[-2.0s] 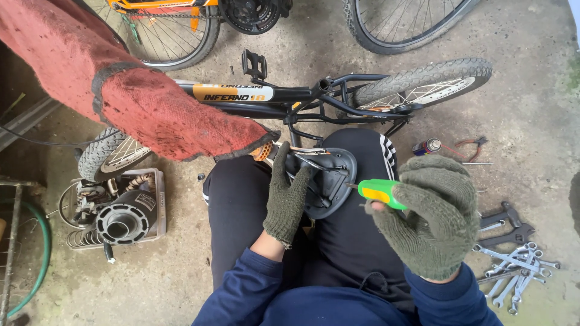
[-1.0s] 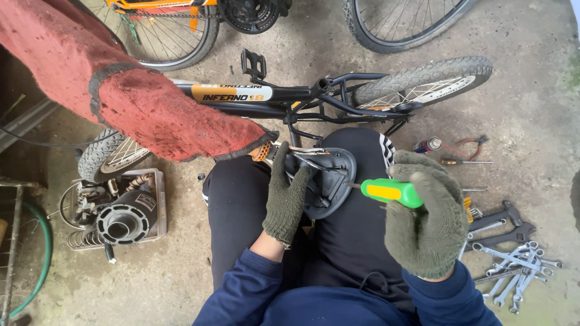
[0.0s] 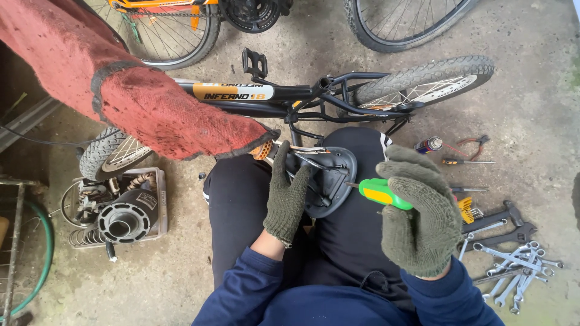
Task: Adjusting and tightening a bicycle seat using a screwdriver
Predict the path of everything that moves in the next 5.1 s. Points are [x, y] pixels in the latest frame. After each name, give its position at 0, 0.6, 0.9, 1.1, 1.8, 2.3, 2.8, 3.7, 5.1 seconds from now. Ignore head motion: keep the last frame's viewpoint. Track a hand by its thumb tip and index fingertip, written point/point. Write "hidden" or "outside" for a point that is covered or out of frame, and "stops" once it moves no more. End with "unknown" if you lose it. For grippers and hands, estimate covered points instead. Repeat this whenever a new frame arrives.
right hand: [380, 198]/[387, 181] [374, 193]/[393, 176] [385, 193]/[406, 166] [390, 193]/[406, 171] [377, 197]/[400, 184] [372, 203]/[396, 188] [383, 200]/[407, 193] [404, 197]/[408, 174] [372, 202]/[388, 185]

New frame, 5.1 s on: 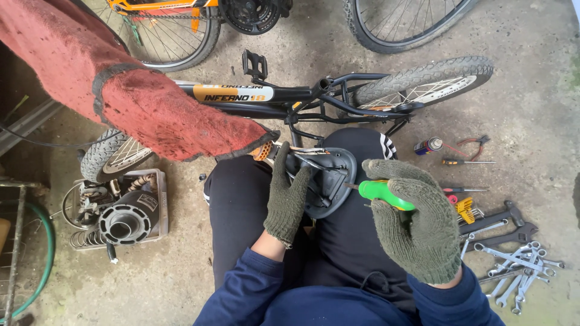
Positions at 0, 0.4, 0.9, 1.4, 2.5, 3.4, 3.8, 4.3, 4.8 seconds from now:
green and yellow screwdriver: [378, 192] [376, 193] [367, 184] [366, 175] [364, 173] [394, 190] [461, 219] [488, 202] [414, 156]
dark gray bicycle seat: [323, 180] [322, 180] [321, 180] [322, 180] [322, 180] [337, 183] [373, 188] [379, 175] [333, 169]
left hand: [308, 171]/[287, 146] [308, 171]/[287, 146] [307, 171]/[287, 146] [308, 171]/[288, 147] [308, 171]/[287, 147] [325, 176]/[293, 144] [358, 172]/[333, 140] [376, 159]/[362, 121] [323, 153]/[313, 124]
right hand: [371, 201]/[387, 184] [372, 204]/[397, 172] [361, 199]/[379, 162] [373, 182]/[370, 149] [355, 183]/[362, 153] [384, 204]/[414, 181] [458, 234]/[504, 228] [487, 217]/[544, 200] [408, 170]/[437, 142]

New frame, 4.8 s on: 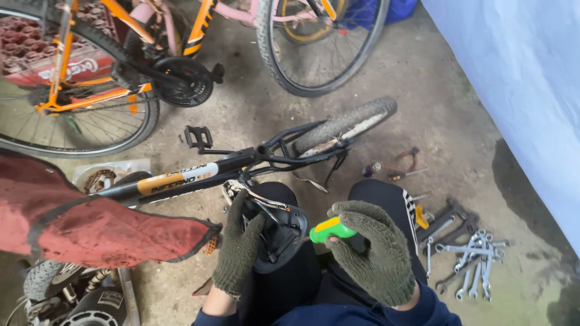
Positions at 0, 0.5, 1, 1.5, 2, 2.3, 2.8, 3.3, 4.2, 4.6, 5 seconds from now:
green and yellow screwdriver: [327, 230] [297, 216] [280, 202] [276, 203] [274, 206] [273, 207] [269, 206] [273, 205] [275, 212] [270, 214] [276, 218]
dark gray bicycle seat: [275, 233] [259, 217] [250, 210] stops
left hand: [261, 221]/[246, 193] [245, 211]/[225, 191] [236, 205]/[217, 186] [238, 204]/[211, 182] [239, 205]/[211, 183] stops
right hand: [327, 241]/[340, 217] [293, 231]/[307, 206] [291, 217]/[286, 194] [285, 218]/[278, 187] [285, 220]/[279, 190] [286, 221]/[275, 194] [283, 218]/[268, 191] [286, 219]/[274, 190] [288, 225]/[280, 201] [280, 227]/[274, 205] [291, 231]/[284, 217]

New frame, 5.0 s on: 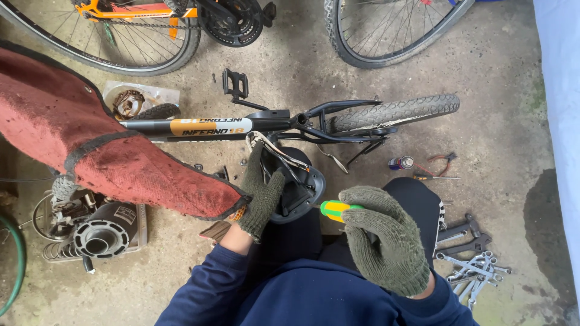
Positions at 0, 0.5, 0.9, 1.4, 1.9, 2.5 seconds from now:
green and yellow screwdriver: [334, 210] [365, 218] [345, 224] [347, 222] [343, 224] [344, 218]
left hand: [280, 176]/[261, 145] [278, 168]/[253, 143] [285, 166]/[258, 140] stops
right hand: [344, 226]/[346, 215] [359, 203]/[349, 191] [309, 207]/[311, 187] [312, 206]/[308, 191] [313, 205]/[308, 189] [302, 198]/[308, 182]

